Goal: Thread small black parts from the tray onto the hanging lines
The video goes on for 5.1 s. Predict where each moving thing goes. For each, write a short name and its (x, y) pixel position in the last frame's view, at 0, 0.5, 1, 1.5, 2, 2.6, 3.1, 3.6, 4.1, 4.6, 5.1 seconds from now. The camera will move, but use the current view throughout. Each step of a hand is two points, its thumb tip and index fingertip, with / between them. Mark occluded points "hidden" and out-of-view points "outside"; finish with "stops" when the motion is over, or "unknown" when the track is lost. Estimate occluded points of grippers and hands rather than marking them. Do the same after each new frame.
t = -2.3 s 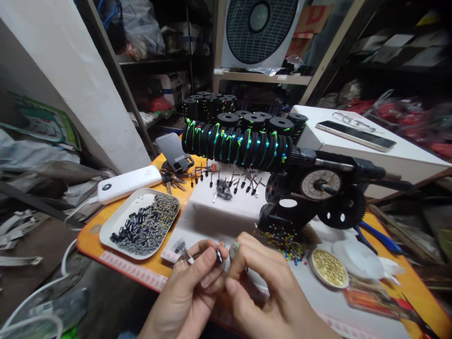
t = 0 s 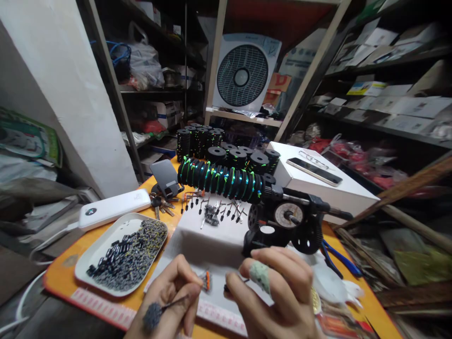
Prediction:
bunch of gray beads on wire threader: (153, 315) (146, 300) (139, 288) (188, 267) (198, 281) (201, 296) (184, 283) (186, 286) (190, 284) (143, 302) (167, 279)
right hand: (232, 282)/(221, 284) (248, 234)/(235, 226) (207, 297)/(198, 303) (227, 273)/(222, 287) (215, 277)/(208, 285) (214, 286)/(205, 292) (216, 286)/(209, 296) (211, 298)/(202, 308) (208, 299)/(200, 296) (225, 291)/(216, 302) (227, 280)/(221, 290)

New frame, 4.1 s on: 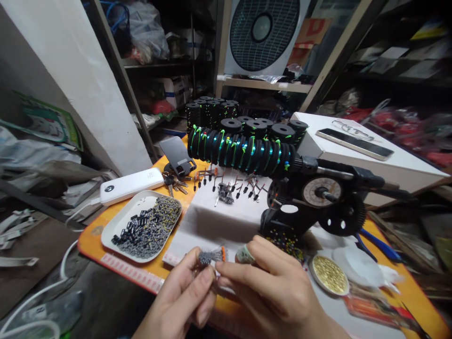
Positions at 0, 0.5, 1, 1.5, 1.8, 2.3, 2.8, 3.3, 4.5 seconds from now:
bunch of gray beads on wire threader: (206, 258) (156, 274) (181, 253) (179, 262) (178, 266) (176, 273) (197, 332) outside outside
left hand: (214, 265)/(217, 274) (179, 273)/(183, 291) (214, 262)/(210, 247) unknown
right hand: (224, 275)/(216, 270) (243, 268)/(234, 278) (245, 258)/(239, 268) (283, 229)/(261, 223) (235, 247)/(219, 241) (200, 304)/(184, 292) outside outside outside

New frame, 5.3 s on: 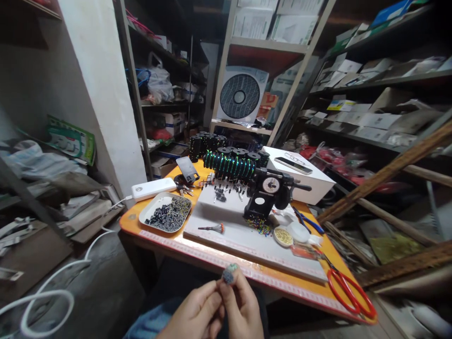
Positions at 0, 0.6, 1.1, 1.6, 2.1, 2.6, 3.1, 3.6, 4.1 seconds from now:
bunch of gray beads on wire threader: (227, 277) (232, 297) (226, 288) (220, 280) (182, 223) (164, 197) hidden hidden hidden
right hand: (220, 281)/(216, 292) (219, 312)/(216, 321) unknown

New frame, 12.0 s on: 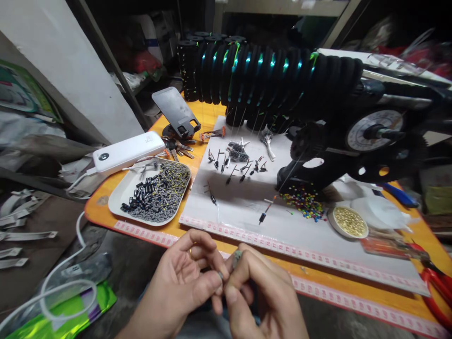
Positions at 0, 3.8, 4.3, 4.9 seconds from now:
small black sleeve on fishing line: (262, 218) (271, 205) (261, 203) (273, 226)
left hand: (225, 275)/(217, 250) (261, 294)/(246, 253) (254, 293)/(271, 302) (256, 280)/(272, 293)

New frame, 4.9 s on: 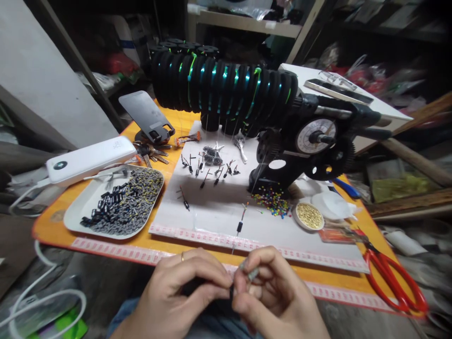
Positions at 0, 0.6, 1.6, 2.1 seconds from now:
small black sleeve on fishing line: (239, 227) (235, 226) (239, 223) (249, 235)
left hand: (224, 283)/(235, 293) (225, 287)/(219, 268) (216, 270)/(222, 265) (268, 282)/(295, 266)
right hand: (230, 300)/(243, 275) (227, 299)/(254, 284) (256, 276)/(252, 288) (284, 283)/(293, 300)

